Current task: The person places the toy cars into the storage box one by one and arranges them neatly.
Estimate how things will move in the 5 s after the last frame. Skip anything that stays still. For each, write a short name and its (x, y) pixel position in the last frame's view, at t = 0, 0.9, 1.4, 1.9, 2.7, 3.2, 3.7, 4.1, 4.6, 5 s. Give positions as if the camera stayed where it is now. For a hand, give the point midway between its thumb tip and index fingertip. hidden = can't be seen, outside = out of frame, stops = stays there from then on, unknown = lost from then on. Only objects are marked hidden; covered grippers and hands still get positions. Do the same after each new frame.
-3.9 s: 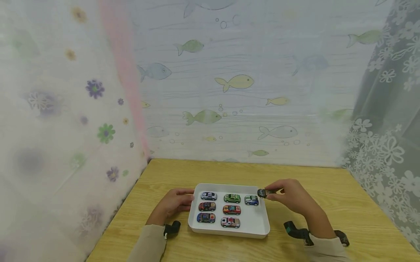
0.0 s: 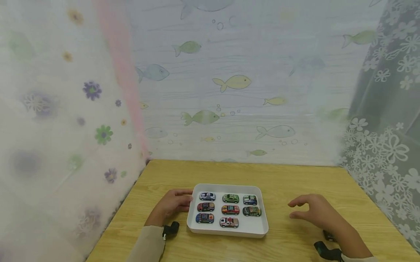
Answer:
black toy car: (331, 236) (331, 236) (335, 235) (329, 228) (305, 212) (287, 201) (274, 195) (265, 198) (253, 209) (252, 213)
right hand: (287, 211) (330, 228) (330, 232) (325, 225) (303, 211) (285, 200) (273, 194) (264, 197) (253, 207) (250, 213)

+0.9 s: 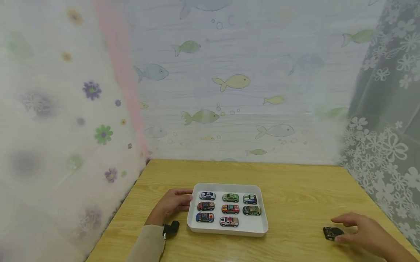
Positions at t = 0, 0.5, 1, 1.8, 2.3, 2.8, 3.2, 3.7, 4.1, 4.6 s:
black toy car: (335, 234) (334, 233) (329, 227) (305, 211) (287, 200) (273, 195) (265, 197) (252, 208) (252, 212) (253, 216)
right hand: (330, 227) (330, 231) (325, 224) (302, 210) (285, 199) (273, 194) (264, 196) (253, 207) (250, 212) (251, 215)

